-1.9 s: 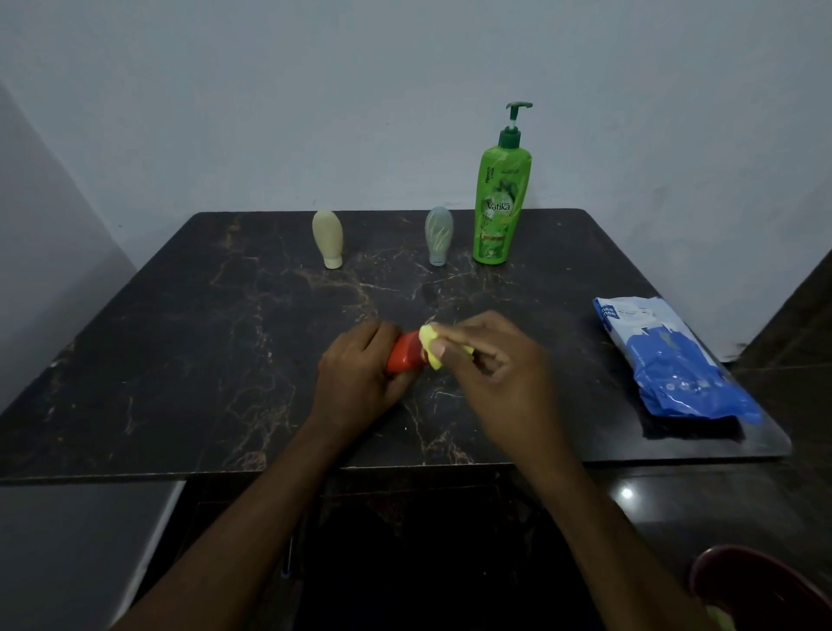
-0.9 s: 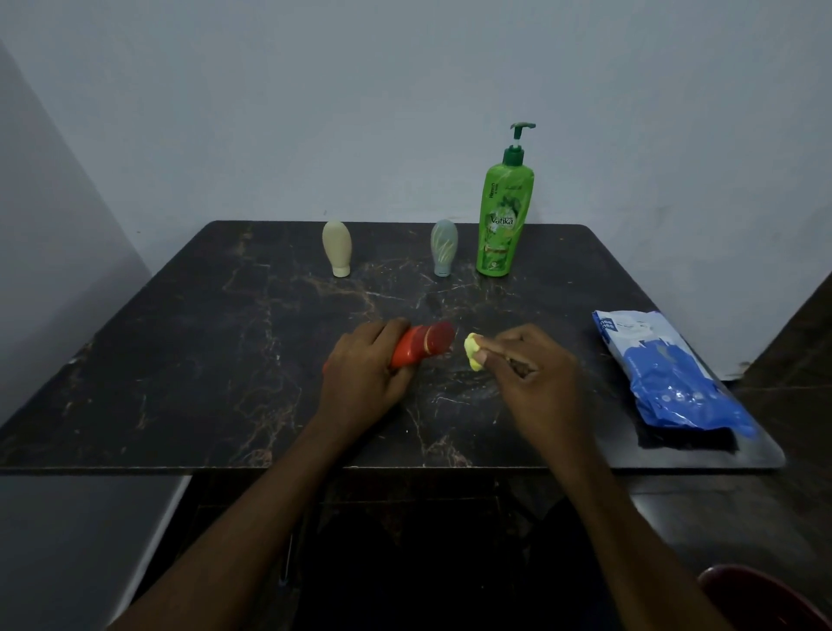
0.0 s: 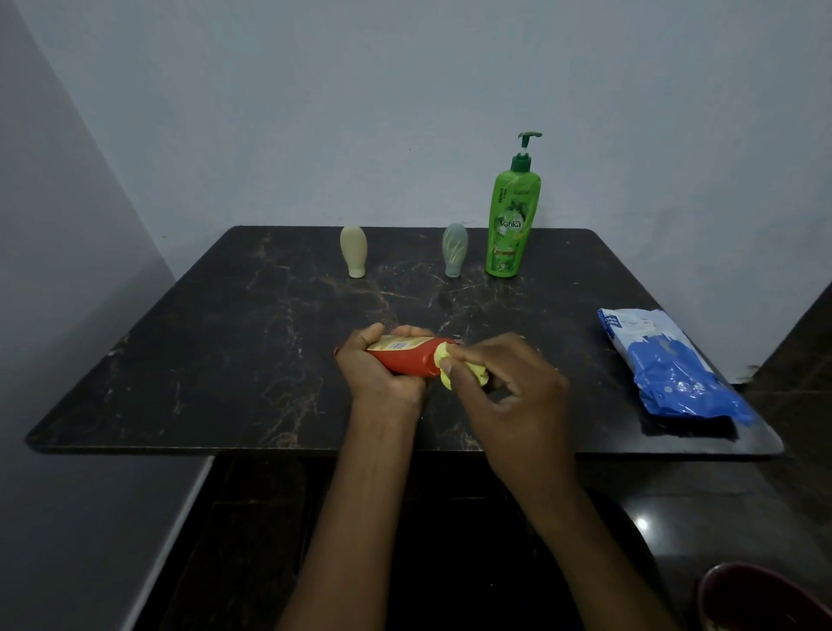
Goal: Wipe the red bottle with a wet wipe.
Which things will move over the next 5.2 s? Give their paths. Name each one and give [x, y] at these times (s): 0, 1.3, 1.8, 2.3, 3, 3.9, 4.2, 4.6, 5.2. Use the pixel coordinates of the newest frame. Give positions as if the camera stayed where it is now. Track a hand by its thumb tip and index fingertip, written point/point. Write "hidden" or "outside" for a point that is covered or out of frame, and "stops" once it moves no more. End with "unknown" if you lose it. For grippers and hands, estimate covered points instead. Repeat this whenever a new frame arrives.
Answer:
red shampoo bottle: [395, 354] [397, 364] [401, 365] [396, 364] [400, 356] [385, 354] [381, 315] [397, 270] [401, 236]
yellow wet wipe: [454, 366] [447, 383] [477, 355] [458, 353] [463, 377] [454, 392] [495, 349] [484, 321] [481, 295]
left hand: [396, 320]/[398, 325] [389, 333]/[393, 338] [394, 333]/[396, 336] [391, 333]/[393, 333] [391, 325]/[393, 332] [384, 318]/[385, 322] [382, 291]/[371, 286] [425, 263]/[387, 239] [408, 236]/[397, 212]
right hand: [450, 363]/[452, 355] [457, 374]/[453, 378] [480, 345]/[475, 344] [459, 340]/[451, 335] [466, 365]/[455, 369] [446, 381]/[446, 387] [493, 339]/[489, 340] [481, 311]/[479, 315] [477, 285]/[477, 289]

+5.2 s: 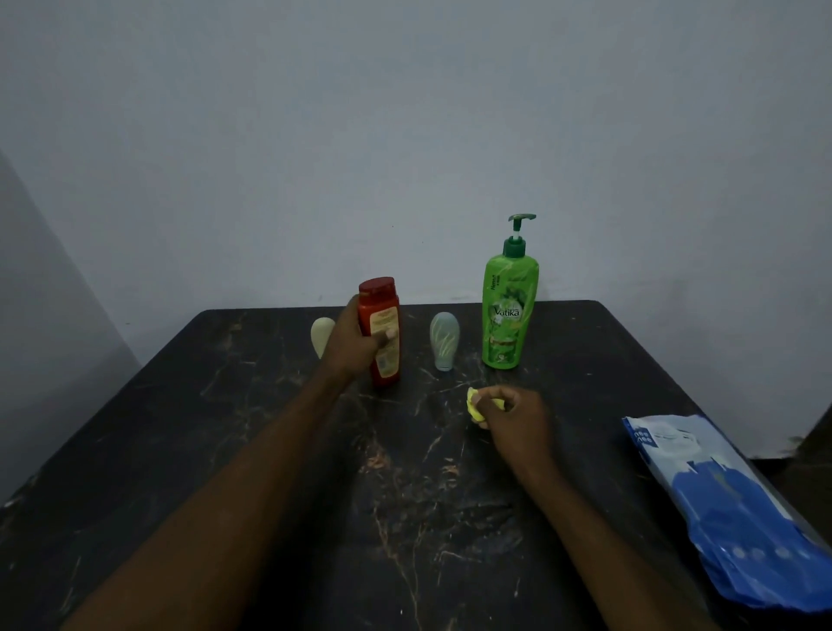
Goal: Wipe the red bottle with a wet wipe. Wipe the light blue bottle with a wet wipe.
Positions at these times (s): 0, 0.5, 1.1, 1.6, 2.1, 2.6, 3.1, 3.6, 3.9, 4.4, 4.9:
yellow wet wipe: [477, 406] [473, 402] [475, 400] [475, 401] [481, 398] [485, 396] [495, 392] [501, 492] [484, 549] [465, 567] [458, 569]
small light blue bottle: [445, 340] [445, 340] [445, 340] [445, 340] [445, 340] [445, 339] [447, 375] [442, 502] [453, 526] stops
left hand: [387, 333]/[375, 304] [389, 324]/[383, 301] [386, 327]/[386, 300] [389, 321]/[370, 276] [456, 383]/[431, 342] [464, 359]/[423, 320] [457, 399]/[423, 347] [443, 537]/[422, 474] [455, 561]/[428, 511] [444, 562]/[427, 523] [444, 561]/[431, 519]
right hand: [472, 393]/[471, 398] [472, 391]/[470, 397] [473, 388]/[472, 393] [473, 392]/[472, 395] [479, 388]/[478, 390] [485, 384]/[483, 388] [499, 385]/[496, 385] [498, 486]/[496, 471] [480, 534]/[477, 531] [461, 559]/[456, 550] [456, 555]/[448, 548]

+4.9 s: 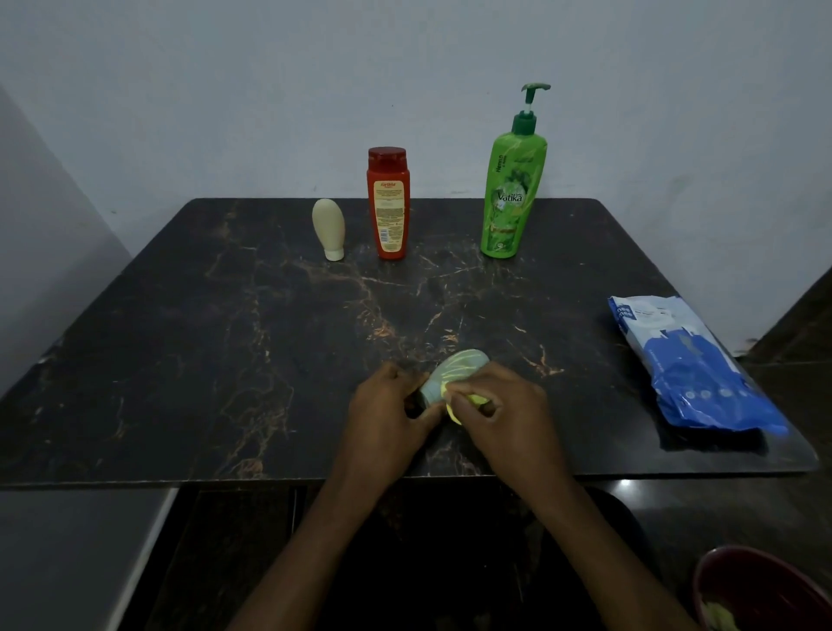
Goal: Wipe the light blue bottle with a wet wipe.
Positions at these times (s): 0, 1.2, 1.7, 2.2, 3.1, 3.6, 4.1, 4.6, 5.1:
yellow wet wipe: [459, 402] [462, 400] [470, 393] [484, 379] [472, 380] [485, 362] [465, 357] [479, 354] [471, 357]
left hand: [447, 398]/[435, 369] [448, 399]/[431, 393] [446, 402]/[434, 383] [446, 406]/[431, 386] stops
right hand: [457, 392]/[451, 386] [453, 396]/[445, 393] [466, 385]/[461, 380] [480, 370]/[473, 363] [465, 373]/[456, 364] [483, 352]/[472, 344] [466, 354]/[453, 358] [486, 359]/[472, 356] [470, 357]/[461, 359]

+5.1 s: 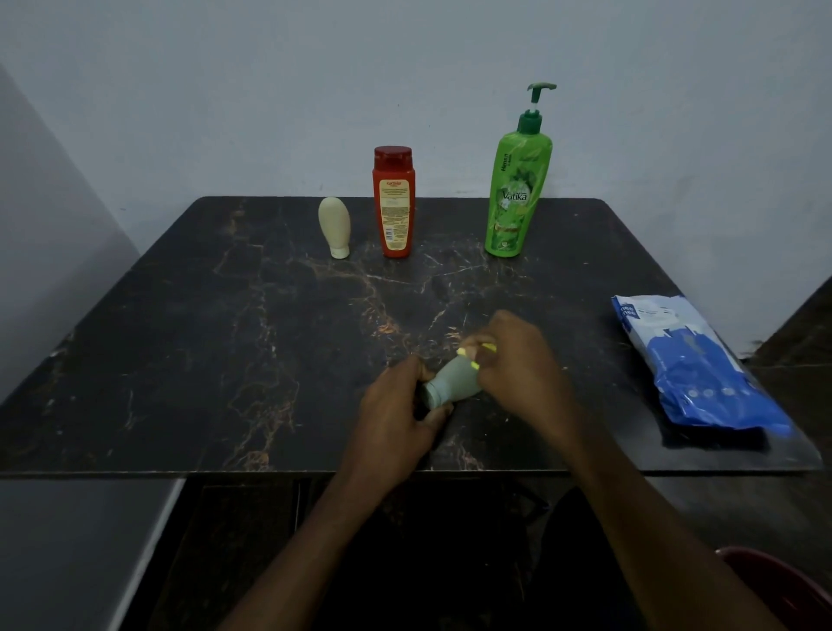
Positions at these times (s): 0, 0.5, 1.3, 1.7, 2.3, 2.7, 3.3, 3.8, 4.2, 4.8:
yellow wet wipe: [474, 354] [491, 391] [485, 379] [506, 379] [508, 387] [494, 393] [511, 380] [502, 387] [471, 399] [488, 382]
left hand: [448, 407]/[433, 385] [451, 405]/[430, 392] [452, 389]/[443, 366] [445, 388]/[439, 377] [450, 406]/[442, 378] [448, 408]/[438, 382] [447, 410]/[441, 383] [446, 411]/[437, 378] [448, 412]/[436, 385] [447, 411]/[434, 388]
right hand: [473, 354]/[464, 355] [495, 381]/[486, 385] [486, 374]/[477, 363] [507, 376]/[498, 359] [503, 382]/[502, 376] [493, 389]/[485, 381] [512, 374]/[508, 368] [501, 383]/[494, 375] [471, 394]/[462, 381] [486, 377]/[475, 366]

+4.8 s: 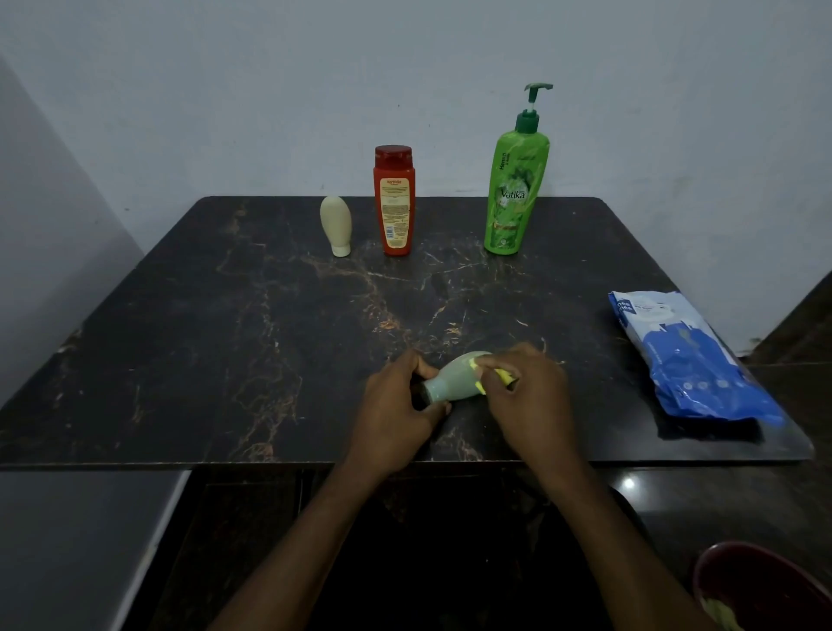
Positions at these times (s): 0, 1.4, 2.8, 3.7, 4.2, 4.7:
yellow wet wipe: [487, 376] [505, 374] [496, 362] [506, 360] [498, 356] [468, 352]
small light blue bottle: [459, 376] [458, 376] [452, 375] [456, 372] [453, 360] [442, 343]
left hand: [447, 405]/[435, 382] [448, 401]/[439, 365] [446, 403]/[431, 382] [442, 401]/[422, 383] [445, 381]/[428, 369] [430, 366]/[420, 362]
right hand: [485, 372]/[474, 361] [500, 364]/[494, 357] [492, 353]/[483, 344] [500, 352]/[495, 352] [497, 343]/[494, 342] [474, 344]/[472, 339]

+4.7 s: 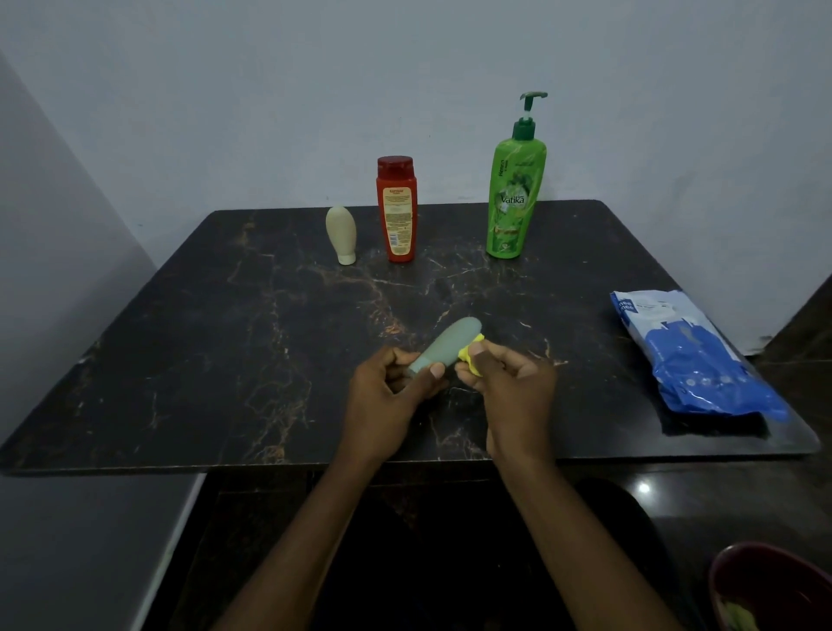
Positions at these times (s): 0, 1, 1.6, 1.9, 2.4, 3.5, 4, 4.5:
yellow wet wipe: [472, 354] [480, 369] [493, 369] [492, 374] [469, 378] [470, 367] [471, 356] [471, 364]
small light blue bottle: [446, 346] [434, 354] [438, 369] [432, 372] [431, 370] [437, 372] [441, 374] [440, 363]
left hand: [435, 368]/[425, 364] [423, 354]/[420, 345] [472, 383]/[458, 348] [466, 395]/[436, 363] [459, 385]/[433, 358] [453, 381]/[437, 367] [450, 385]/[438, 362] [461, 377]/[435, 357]
right hand: [477, 345]/[476, 341] [473, 359]/[468, 350] [489, 361]/[486, 351] [486, 371]/[484, 358] [468, 372]/[465, 382] [469, 366]/[463, 366] [475, 345]/[464, 357] [471, 357]/[452, 347]

